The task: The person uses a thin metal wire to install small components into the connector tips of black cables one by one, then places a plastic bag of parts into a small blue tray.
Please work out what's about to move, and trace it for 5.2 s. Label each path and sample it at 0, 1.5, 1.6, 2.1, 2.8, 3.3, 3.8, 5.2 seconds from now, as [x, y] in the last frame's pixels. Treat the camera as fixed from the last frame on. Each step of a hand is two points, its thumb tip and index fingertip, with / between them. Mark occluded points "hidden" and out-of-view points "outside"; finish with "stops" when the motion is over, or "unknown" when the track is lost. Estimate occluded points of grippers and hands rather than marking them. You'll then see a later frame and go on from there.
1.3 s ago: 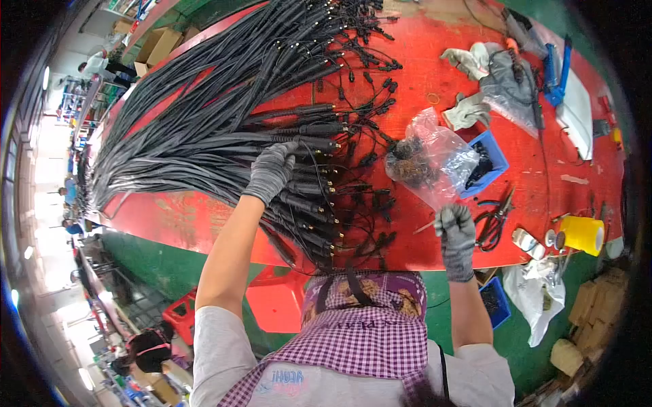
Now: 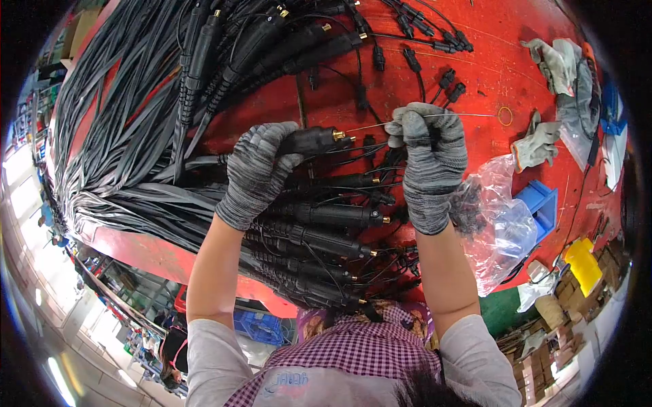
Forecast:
thin metal wire: [418, 118] [420, 137] [415, 140] [415, 132] [396, 122] [439, 174] [452, 185] [421, 181]
black cable with brass-tipped connector: [309, 141] [324, 116] stops
black cable with brass-tipped connector: hidden [319, 157] [317, 158] [310, 163] [309, 151] [334, 140] stops
black cable with brass-tipped connector: [341, 215] [341, 215] [341, 215] [341, 215] [341, 215] [356, 203] [353, 186] [354, 179]
left hand: [299, 155]/[295, 127] [322, 175]/[312, 147] [320, 177]/[309, 148] [315, 183]/[304, 152] [311, 166]/[299, 140] [347, 216]/[345, 185] [342, 208]/[334, 174] [352, 190]/[354, 166]
right hand: [409, 117]/[413, 108] [422, 134]/[421, 129] [415, 138]/[416, 132] [410, 131]/[411, 125] [394, 125]/[392, 118] [447, 170]/[447, 166] [447, 186]/[454, 180] [420, 180]/[421, 177]

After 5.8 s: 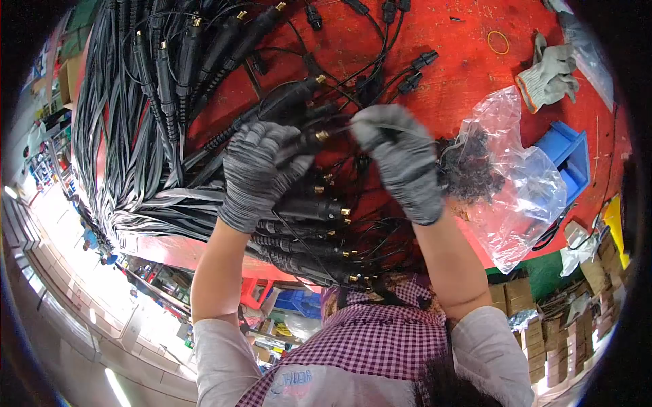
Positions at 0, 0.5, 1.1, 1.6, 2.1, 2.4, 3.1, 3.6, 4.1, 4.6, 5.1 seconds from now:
thin metal wire: [372, 124] [409, 157] [376, 141] [364, 143] [331, 145] [385, 154] [406, 189] [384, 166] [356, 171] [349, 171] [353, 152]
black cable with brass-tipped connector: [295, 146] [286, 164] [285, 164] [285, 162] [278, 159] stops
black cable with brass-tipped connector: [311, 209] [311, 209] [311, 209] [311, 209] [311, 209] [311, 209] [312, 190] [299, 167] [234, 45] [212, 40] [255, 57]
left hand: [300, 156]/[294, 132] [299, 168]/[292, 139] [294, 175]/[294, 150] [292, 175]/[294, 148] [288, 167]/[288, 138] [302, 201]/[292, 170] [306, 206]/[305, 174] [295, 190]/[286, 154] [240, 59]/[223, 51] [216, 53]/[195, 48] [221, 89]/[205, 79]
right hand: [356, 128]/[360, 124] [411, 153]/[410, 151] [362, 143]/[363, 140] [350, 145]/[353, 143] [314, 146]/[320, 142] [379, 154]/[381, 152] [403, 187]/[403, 184] [376, 171]/[382, 163] [351, 172]/[353, 171] [348, 172]/[348, 170] [338, 160]/[341, 156]

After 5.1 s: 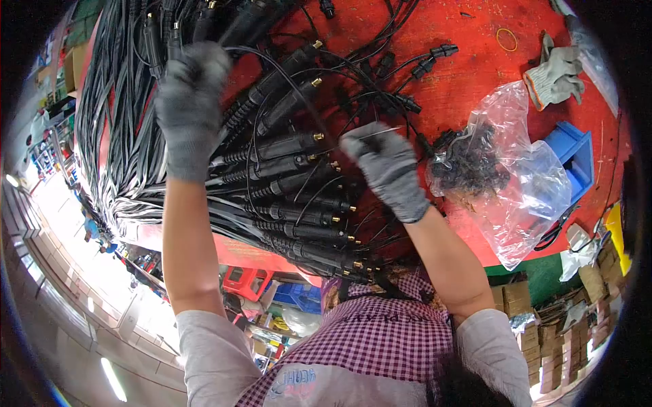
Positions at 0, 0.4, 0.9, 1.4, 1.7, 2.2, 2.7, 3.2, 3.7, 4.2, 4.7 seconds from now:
thin metal wire: [362, 137] [414, 155] [379, 158] [377, 154] [367, 154] [363, 159] [359, 159] [368, 160] [363, 155] [363, 149] [307, 156]
black cable with brass-tipped connector: [281, 165] [303, 171] [311, 169] [301, 171] [277, 155] [285, 157] [293, 157] [293, 157] [293, 157] hidden hidden
black cable with brass-tipped connector: hidden hidden hidden hidden hidden hidden [313, 175] [312, 174] [304, 168] [291, 146] [259, 163]
left hand: [233, 69]/[217, 59] [306, 184]/[302, 163] [313, 185]/[308, 165] [304, 180]/[301, 164] [290, 157]/[277, 151] [296, 174]/[294, 170] [301, 185]/[305, 167] [306, 183]/[310, 161] [301, 178]/[303, 158] [301, 148]/[303, 129] [268, 173]/[254, 155]
right hand: [347, 145]/[350, 141] [407, 157]/[406, 153] [377, 159]/[380, 156] [381, 152]/[380, 149] [367, 160]/[369, 155] [366, 159]/[369, 160] [361, 157]/[362, 158] [358, 159]/[359, 160] [356, 155]/[358, 156] [352, 151]/[355, 149] [281, 180]/[281, 169]

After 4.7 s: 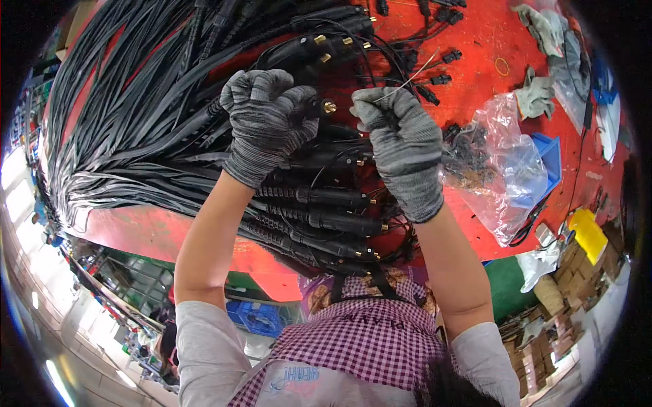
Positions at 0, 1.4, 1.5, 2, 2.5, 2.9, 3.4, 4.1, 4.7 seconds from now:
thin metal wire: [397, 90] [340, 108] [344, 105] [333, 104] [420, 133] [430, 137] [400, 141] [432, 138] [420, 164]
black cable with brass-tipped connector: [306, 108] [304, 110] [303, 110] [306, 108] [326, 110] [326, 110] [326, 110] [326, 110] hidden
black cable with brass-tipped connector: hidden hidden hidden hidden [334, 134] [331, 138] [325, 136] [333, 132] [334, 113]
left hand: [312, 121]/[309, 95] [303, 107]/[289, 96] [306, 111]/[290, 91] [305, 108]/[294, 93] [324, 133]/[324, 121] [327, 145]/[328, 120] [324, 141]/[323, 118] [322, 128]/[319, 117] [344, 161]/[333, 138]
right hand: [359, 110]/[362, 100] [354, 105]/[358, 98] [354, 104]/[357, 100] [322, 107]/[325, 98] [428, 132]/[428, 128] [426, 135]/[429, 130] [405, 142]/[407, 135] [429, 134]/[428, 131] [415, 160]/[415, 159]

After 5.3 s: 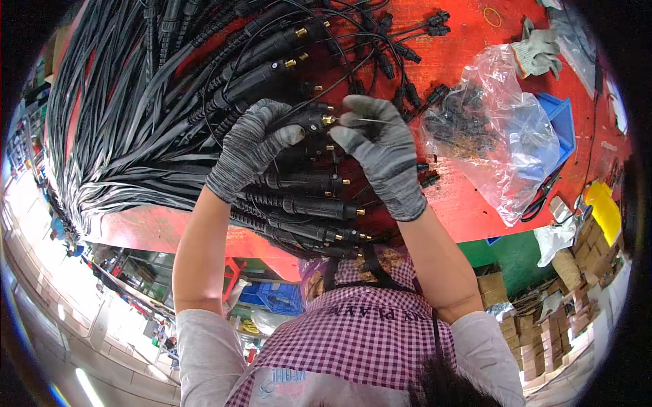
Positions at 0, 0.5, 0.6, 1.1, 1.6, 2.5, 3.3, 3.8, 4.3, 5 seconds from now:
thin metal wire: [362, 120] [348, 98] [384, 69] [400, 137] [389, 139] [377, 142] [345, 142] [339, 128] [340, 123] [393, 162]
black cable with brass-tipped connector: [303, 122] [291, 104] [289, 93] [307, 97] [307, 97] [307, 97] [307, 97] hidden hidden hidden
black cable with brass-tipped connector: hidden hidden hidden [306, 132] [297, 128] [296, 126] [296, 128] [297, 129] [299, 128] [313, 105]
left hand: [300, 134]/[290, 113] [291, 110]/[275, 94] [279, 109]/[267, 105] [297, 133]/[297, 125] [299, 139]/[299, 115] [296, 139]/[298, 115] [292, 139]/[295, 117] [301, 188]/[291, 166] [291, 183]/[285, 154] [286, 175]/[284, 142]
right hand: [343, 123]/[347, 112] [342, 95]/[340, 90] [402, 72]/[393, 67] [407, 135]/[401, 130] [401, 137]/[395, 133] [381, 141]/[379, 135] [340, 142]/[343, 137] [329, 130]/[337, 125] [333, 119]/[334, 119] [409, 158]/[404, 149]

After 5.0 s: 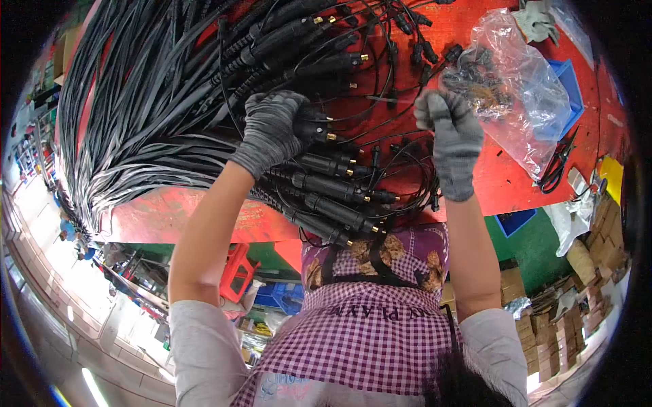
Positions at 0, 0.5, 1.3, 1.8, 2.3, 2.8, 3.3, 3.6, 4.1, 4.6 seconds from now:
thin metal wire: [418, 105] [374, 115] [375, 115] [376, 124] [334, 118] [408, 124] [407, 128] [412, 124] [410, 121] [371, 112]
black cable with brass-tipped connector: [306, 130] [300, 123] [301, 116] [301, 116] [301, 116] [313, 100] [314, 92] stops
black cable with brass-tipped connector: hidden [321, 135] [321, 135] [321, 135] [321, 135] [321, 135] [336, 124] [335, 119] [333, 116] [334, 114]
left hand: [307, 133]/[305, 99] [299, 127]/[291, 88] [297, 120]/[290, 85] [297, 122]/[293, 86] [297, 120]/[293, 86] [312, 110]/[304, 94] [327, 129]/[326, 106] [323, 129]/[326, 105] stops
right hand: [433, 97]/[427, 94] [383, 114]/[380, 106] [385, 113]/[385, 108] [390, 121]/[385, 116] [322, 118]/[325, 111] [421, 119]/[417, 118] [418, 122]/[413, 120] [430, 121]/[422, 118] [427, 116]/[419, 113] [361, 111]/[363, 106]

